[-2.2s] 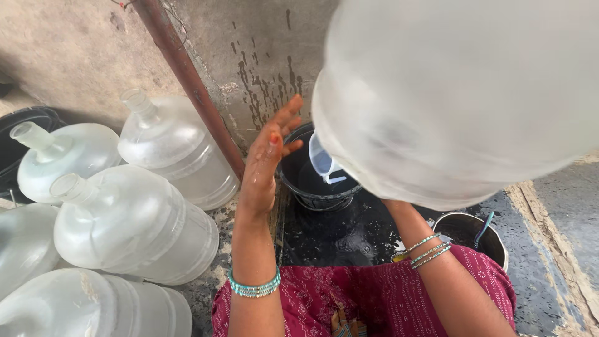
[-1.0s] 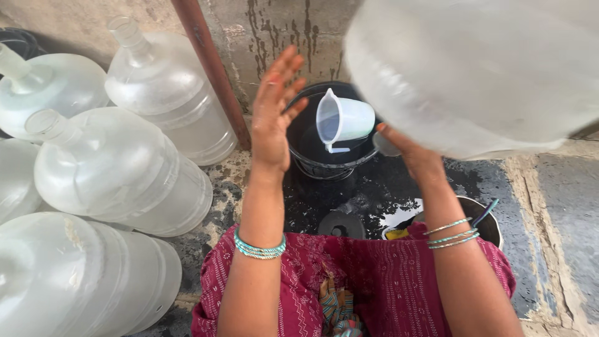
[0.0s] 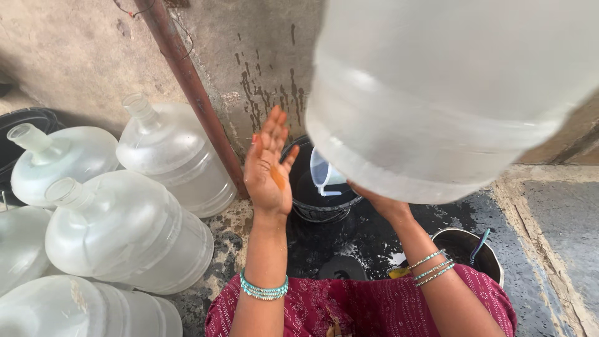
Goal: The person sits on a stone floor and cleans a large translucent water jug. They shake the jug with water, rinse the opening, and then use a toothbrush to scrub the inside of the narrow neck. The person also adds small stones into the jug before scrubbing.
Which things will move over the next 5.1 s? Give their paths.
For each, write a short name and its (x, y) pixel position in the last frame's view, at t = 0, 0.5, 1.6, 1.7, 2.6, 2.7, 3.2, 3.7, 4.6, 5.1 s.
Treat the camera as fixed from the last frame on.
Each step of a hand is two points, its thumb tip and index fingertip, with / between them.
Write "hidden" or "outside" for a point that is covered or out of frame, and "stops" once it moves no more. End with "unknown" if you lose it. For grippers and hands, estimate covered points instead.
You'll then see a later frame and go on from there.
large translucent water jug: (440, 84) (223, 74) (339, 60) (334, 53) (359, 65) (352, 75) (374, 67) (311, 67) (468, 73) (228, 80)
left hand: (258, 140)/(277, 111) (227, 151)/(250, 125) (313, 175)/(333, 168) (314, 175)/(333, 169) (314, 176)/(330, 179) (313, 176)/(328, 181) (333, 162)/(349, 167) (296, 147)/(312, 137) (236, 148)/(289, 118) (220, 159)/(248, 133)
right hand: (354, 185)/(359, 174) (336, 182)/(359, 148) (349, 162)/(357, 150) (351, 160)/(359, 148) (331, 182)/(342, 165) (319, 188)/(332, 169) (336, 179)/(348, 163) (337, 179)/(349, 161) (362, 181)/(375, 163) (352, 189)/(366, 161)

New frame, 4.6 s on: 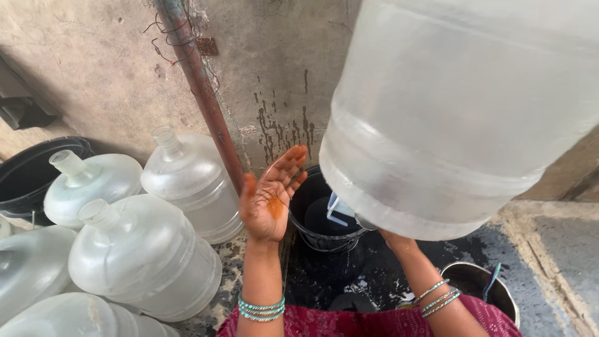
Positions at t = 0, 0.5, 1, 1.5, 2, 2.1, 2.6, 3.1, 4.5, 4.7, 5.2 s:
large translucent water jug: (459, 108) (241, 114) (452, 111) (303, 119) (457, 105) (465, 101) (286, 131) (411, 110) (410, 101) (419, 92) (412, 91)
left hand: (247, 174)/(294, 148) (231, 184)/(257, 160) (280, 181)/(307, 149) (243, 178)/(266, 154) (319, 181)/(309, 142) (318, 179)/(307, 141) (229, 181)/(244, 153) (271, 179)/(282, 139) (325, 196)/(346, 192) (320, 206)/(338, 199) (326, 202)/(341, 195)
right hand: (363, 206)/(376, 189) (354, 214)/(366, 187) (362, 206)/(374, 186) (356, 220)/(365, 198) (357, 207)/(366, 189) (357, 201)/(363, 188) (352, 210)/(366, 180) (351, 209)/(360, 194) (337, 203)/(346, 186) (335, 202)/(343, 187) (349, 198)/(357, 187)

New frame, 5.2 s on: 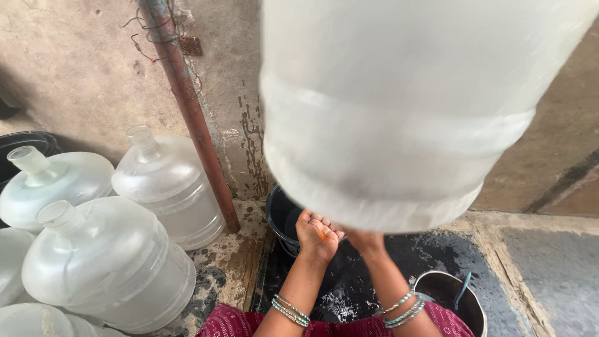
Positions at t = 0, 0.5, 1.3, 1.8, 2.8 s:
large translucent water jug: (398, 103) (364, 94) (307, 108) (445, 117) (484, 221)
left hand: (313, 209)/(328, 202) (308, 208)/(324, 203) (298, 212)/(318, 205) (334, 203)/(344, 197) (519, 202)/(517, 182)
right hand: (336, 205)/(344, 194) (321, 211)/(328, 199) (307, 222)/(319, 212) (341, 203)/(346, 203) (508, 201)/(480, 190)

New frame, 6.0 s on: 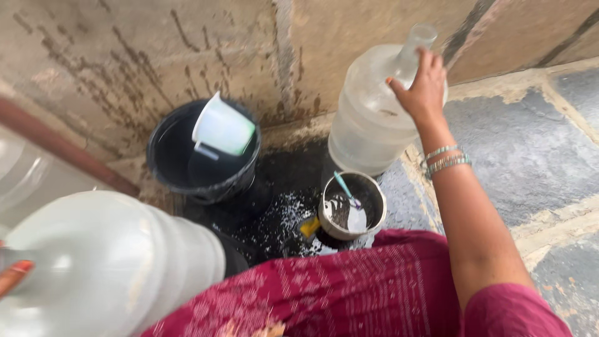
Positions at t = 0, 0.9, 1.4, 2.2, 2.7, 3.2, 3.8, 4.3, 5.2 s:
large translucent water jug: (384, 108) (550, 193) outside hidden hidden hidden hidden hidden outside
large translucent water jug with scuffed shoulder: (108, 267) (199, 219) (216, 228) (205, 232) (212, 224) (231, 221) (213, 225) (231, 218) (276, 219)
handful of small dark stones: hidden hidden hidden hidden hidden hidden (350, 209) (358, 194) (393, 137)
left hand: (57, 279)/(27, 256) (171, 231)/(170, 207) (202, 222)/(194, 204) (220, 210)/(186, 172) (231, 222)/(209, 189) (241, 221)/(209, 191) (219, 191)/(165, 177) (264, 192)/(230, 157) (358, 170)/(341, 136)
right hand: (389, 83)/(418, 49) outside outside (353, 183)/(348, 181) (336, 210)/(354, 176) (340, 205)/(339, 192) (342, 194)/(342, 195) (367, 181)/(363, 180) (412, 122)/(405, 118)

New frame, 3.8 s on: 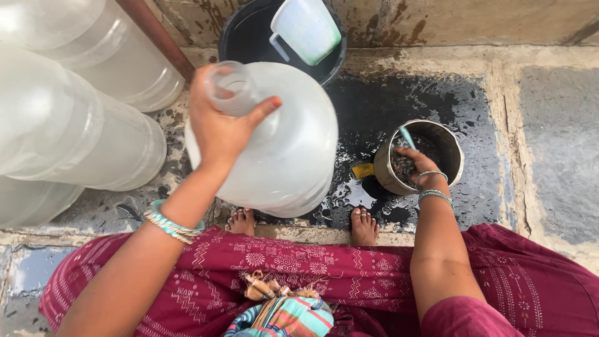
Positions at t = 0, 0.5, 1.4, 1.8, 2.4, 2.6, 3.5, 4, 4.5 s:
large translucent water jug with scuffed shoulder: (267, 140) (288, 138) (330, 153) (345, 158) (351, 160) (351, 161) (340, 157) (336, 151) (292, 137)
handful of small dark stones: (404, 167) (420, 154) (507, 96) (514, 98) (509, 104) (504, 106) (511, 104) hidden hidden
left hand: (282, 105)/(229, 73) (332, 120)/(306, 66) (445, 126)/(442, 77) (463, 136)/(469, 90) (470, 136)/(473, 91) (468, 137)/(474, 90) (463, 139)/(473, 86) (442, 129)/(443, 83) (302, 82)/(302, 80)
right hand: (401, 149)/(400, 149) (437, 143)/(433, 140) (546, 83)/(540, 75) (570, 83)/(544, 77) (552, 87)/(538, 85) (545, 90)/(538, 87) (580, 92)/(531, 85) (405, 140)/(406, 142) (372, 164)/(388, 143)

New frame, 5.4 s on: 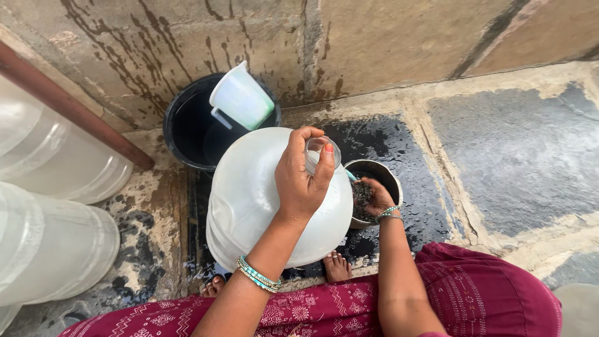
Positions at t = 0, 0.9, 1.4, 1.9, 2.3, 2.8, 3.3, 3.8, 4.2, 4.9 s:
large translucent water jug with scuffed shoulder: (278, 199) (287, 213) (289, 216) (287, 217) (286, 219) (241, 213) (227, 233) (224, 231) (228, 226) (232, 237)
teal and purple toothbrush: (351, 176) (351, 176) (351, 176) (351, 176) (351, 176) (351, 176) (369, 164) (362, 148) (337, 155) (177, 199)
handful of small dark stones: (362, 195) (421, 146) (403, 141) (394, 147) (420, 145) hidden hidden hidden hidden hidden
left hand: (329, 147)/(318, 134) (367, 135)/(374, 135) (374, 139)/(380, 139) (371, 139)/(377, 140) (363, 148)/(370, 146) (225, 171)/(263, 160) (184, 174)/(214, 167) (191, 172)/(212, 170) (202, 164)/(224, 162) (204, 153)/(252, 174)
right hand: (364, 179)/(357, 181) (439, 129)/(434, 131) (438, 118)/(414, 122) (438, 122)/(405, 127) (445, 128)/(435, 131) (350, 188)/(361, 176) (361, 166)/(371, 160) (356, 148)/(368, 145) (355, 176)/(366, 171) (217, 158)/(218, 130)

